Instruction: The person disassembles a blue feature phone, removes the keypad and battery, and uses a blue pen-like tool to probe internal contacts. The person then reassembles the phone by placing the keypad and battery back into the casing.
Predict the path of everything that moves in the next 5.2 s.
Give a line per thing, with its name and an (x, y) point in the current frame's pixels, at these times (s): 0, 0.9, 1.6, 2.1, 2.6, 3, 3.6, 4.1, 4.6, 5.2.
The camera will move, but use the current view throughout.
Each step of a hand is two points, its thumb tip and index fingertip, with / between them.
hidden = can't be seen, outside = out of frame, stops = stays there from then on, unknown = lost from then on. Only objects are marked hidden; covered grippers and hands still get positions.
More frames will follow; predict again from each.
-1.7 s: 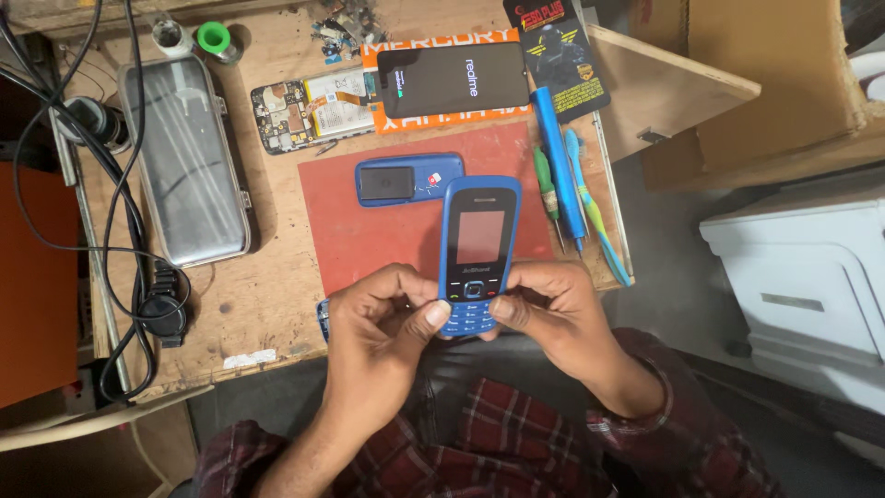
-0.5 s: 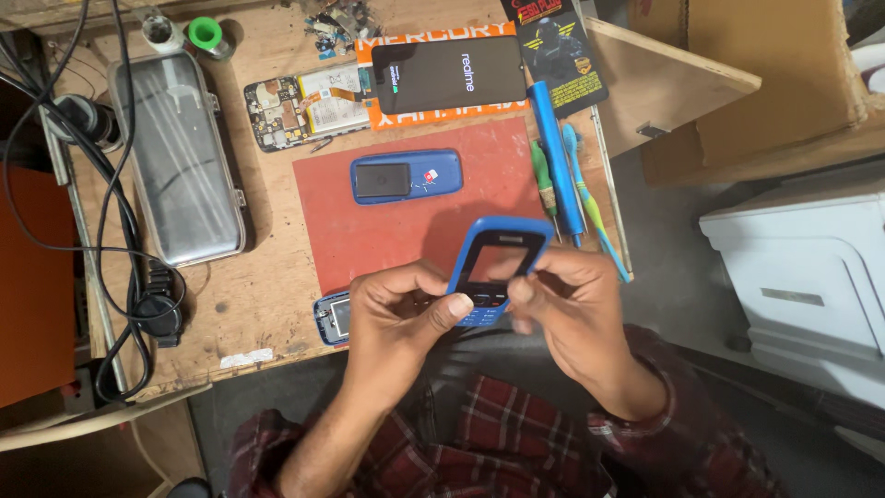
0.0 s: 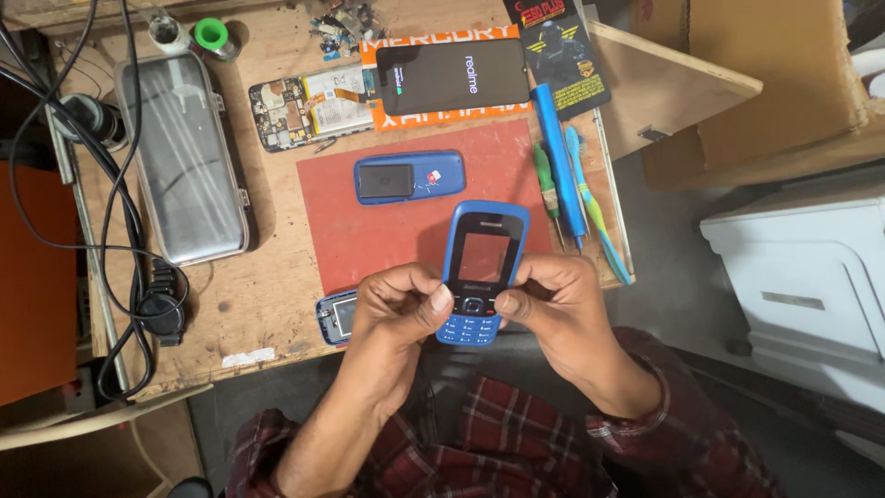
blue phone front casing with keypad: (481, 273) (398, 476) (383, 294) (385, 315) (377, 310) (385, 307) (387, 305) (389, 304) (388, 299) (401, 295)
blue feature phone body: (340, 317) (340, 317) (340, 317) (376, 338) (393, 310) (384, 309) (386, 307) (388, 306) (386, 303) (396, 295)
left hand: (449, 291)/(449, 296) (376, 450)/(366, 457) (311, 354)/(250, 267) (361, 352)/(364, 285) (365, 346)/(352, 285) (382, 343)/(367, 283) (386, 341)/(371, 280) (389, 345)/(373, 279) (375, 330)/(368, 285) (382, 306)/(375, 278)
right hand: (500, 297)/(491, 295) (433, 439)/(428, 434) (445, 280)/(425, 270) (414, 288)/(395, 273) (456, 251)/(441, 233) (461, 266)/(448, 252) (457, 273)/(443, 257) (431, 296)/(418, 264) (433, 311)/(410, 280) (441, 294)/(443, 267)

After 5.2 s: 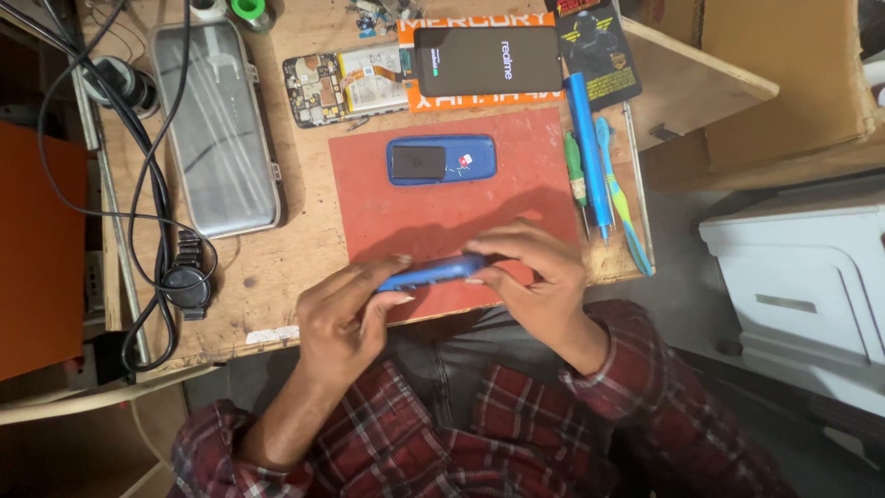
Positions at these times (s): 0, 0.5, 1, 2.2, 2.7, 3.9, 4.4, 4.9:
blue phone front casing with keypad: (430, 274) (467, 285) (468, 291) (487, 342) (386, 358) (316, 370) (317, 361) hidden
blue feature phone body: (430, 271) (469, 283) (470, 290) (496, 350) (378, 399) (284, 422) (291, 404) (324, 295)
left hand: (410, 284)/(404, 256) (449, 296)/(437, 280) (452, 288)/(453, 270) (478, 333)/(485, 302) (345, 384)/(358, 299) (207, 395)/(311, 327) (219, 390)/(309, 328) (314, 263)/(343, 233)
right hand: (469, 274)/(475, 247) (482, 316)/(496, 269) (487, 311)/(500, 269) (491, 335)/(518, 303) (466, 380)/(507, 347) (423, 414)/(399, 377) (424, 408)/(399, 367) (400, 345)/(377, 307)

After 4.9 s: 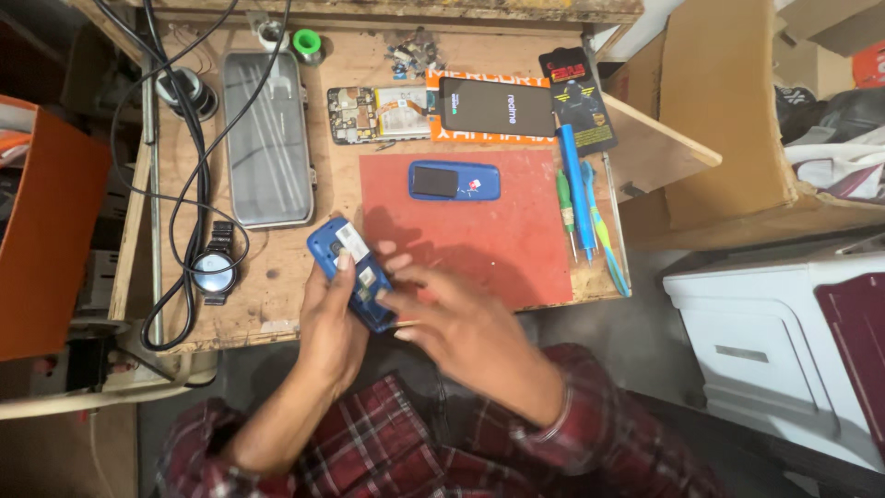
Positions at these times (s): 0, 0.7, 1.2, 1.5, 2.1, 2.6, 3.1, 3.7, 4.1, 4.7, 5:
blue feature phone body: (354, 274) (370, 244) (373, 241) (377, 244) (375, 242) (376, 245) stops
black phone battery: (436, 181) (436, 186) (500, 234) (521, 225) stops
red and white SIM card: (474, 184) (474, 184) (474, 184) (474, 184) (472, 189) (398, 252) (374, 258) (372, 262) (375, 263) stops
left hand: (341, 253)/(362, 236) (351, 222)/(372, 193) (355, 221)/(372, 190) (359, 224)/(376, 191) (340, 219)/(375, 191) (338, 218)/(374, 194) (347, 222)/(377, 196) stops
right hand: (410, 329)/(394, 291) (441, 201)/(450, 179) (504, 231)/(493, 207) (505, 190)/(498, 179) (476, 191)/(483, 184) (401, 250)/(394, 240) (381, 258)/(373, 247) (377, 258)/(371, 248) (394, 269)/(372, 259) (401, 270)/(379, 262) (393, 255)/(398, 232)

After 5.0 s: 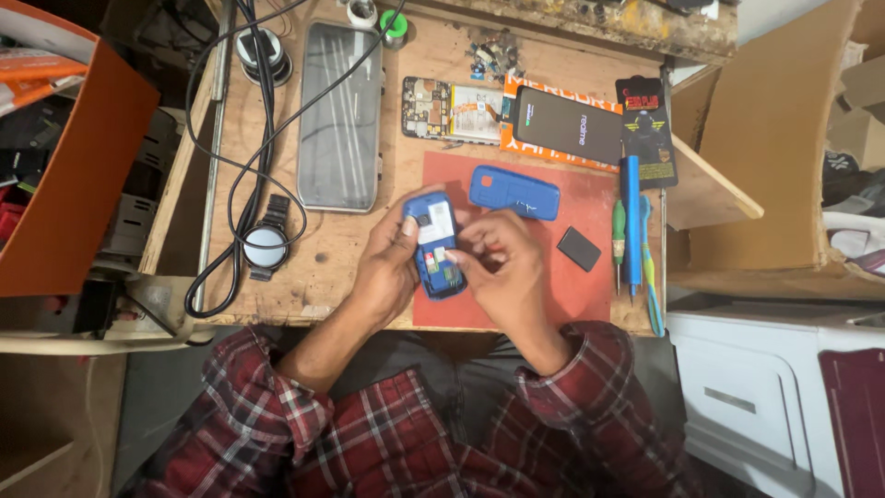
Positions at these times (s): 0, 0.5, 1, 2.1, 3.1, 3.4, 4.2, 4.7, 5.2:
blue feature phone body: (436, 245) (446, 238) (453, 254) (450, 261) (450, 264) (453, 264) (455, 283) (468, 289) (467, 278)
red and white SIM card: (431, 261) (455, 242) (465, 254) (463, 260) (465, 262) (468, 263) (528, 288) stops
left hand: (411, 214)/(439, 189) (440, 243)/(429, 219) (461, 264)/(442, 254) (462, 271)/(441, 258) (458, 275)/(453, 261) (463, 273)/(450, 266) (473, 313)/(468, 260) (465, 308)/(475, 263) (460, 301)/(473, 242)
right hand: (446, 253)/(458, 232) (463, 256)/(467, 222) (472, 261)/(475, 224) (467, 271)/(465, 240) (472, 272)/(463, 243) (471, 273)/(462, 246) (484, 276)/(473, 254) (573, 261)/(592, 231) (653, 241)/(660, 234)

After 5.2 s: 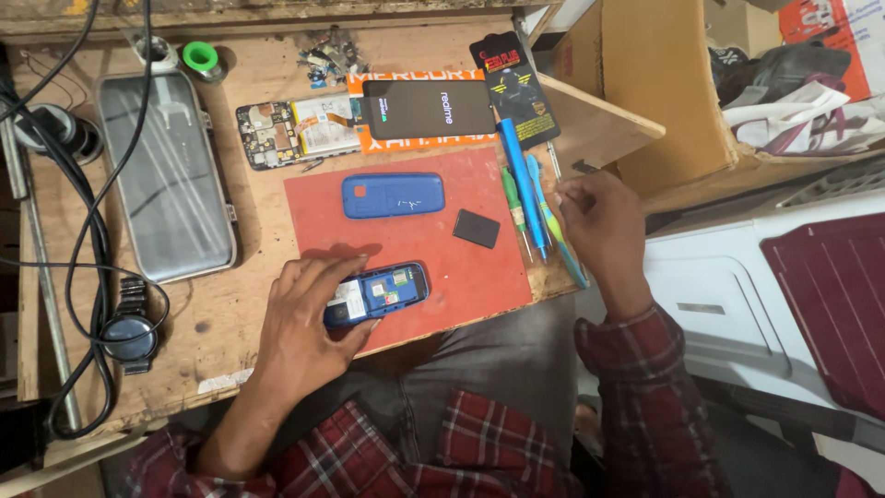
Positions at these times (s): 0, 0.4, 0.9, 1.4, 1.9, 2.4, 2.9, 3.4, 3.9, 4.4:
blue feature phone body: (376, 295) (382, 296) (384, 296) (384, 295) (387, 296) (394, 294) (392, 291) (407, 290) stops
blue pen-like screwdriver: (524, 187) (522, 174) (527, 188) (527, 190) (568, 176) (498, 146) (502, 146) (509, 149) (532, 150) (523, 192)
left hand: (370, 323)/(360, 261) (364, 327)/(367, 265) (365, 326)/(368, 268) (369, 325)/(369, 268) (368, 323)/(373, 268) (379, 324)/(376, 273) (373, 287)/(364, 254) (407, 239)/(403, 209) (428, 210)/(427, 202) (425, 243)/(406, 228)
right hand: (557, 197)/(563, 187) (514, 196)/(542, 191) (511, 193)/(542, 189) (507, 204)/(542, 195) (561, 155)/(562, 161) (516, 145)/(616, 89) (515, 146)/(610, 95) (522, 149)/(609, 94) (538, 147)/(644, 89) (524, 183)/(623, 117)

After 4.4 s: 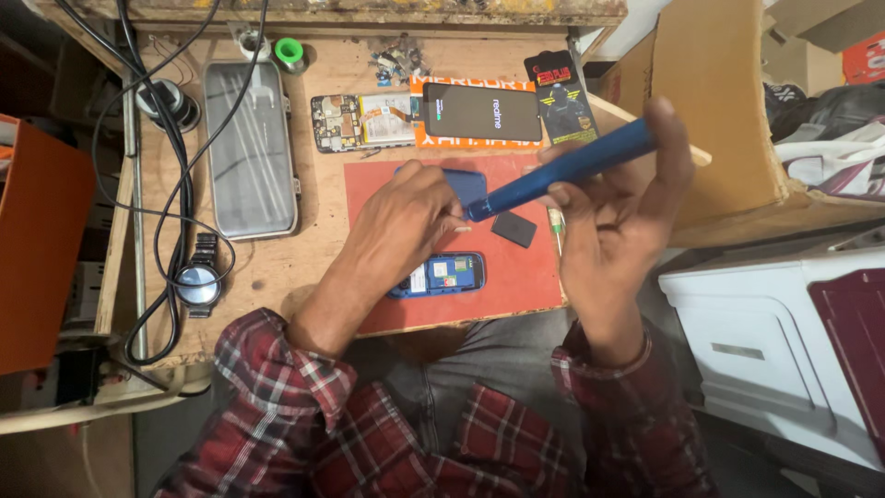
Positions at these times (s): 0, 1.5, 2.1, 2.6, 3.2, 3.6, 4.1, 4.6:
blue pen-like screwdriver: (564, 170) (495, 245) (476, 281) (477, 286) (537, 233) (515, 170) (534, 176) (526, 182)
left hand: (464, 230)/(448, 214) (406, 307)/(404, 247) (405, 305)/(404, 253) (406, 304)/(401, 257) (407, 301)/(400, 252) (416, 301)/(405, 248) (406, 252)/(395, 221) (414, 245)/(409, 240)
right hand: (564, 174)/(662, 114) (492, 261)/(530, 195) (459, 291)/(495, 262) (462, 301)/(496, 264) (514, 247)/(560, 212) (500, 180)/(581, 135) (527, 186)/(632, 141) (521, 181)/(620, 130)

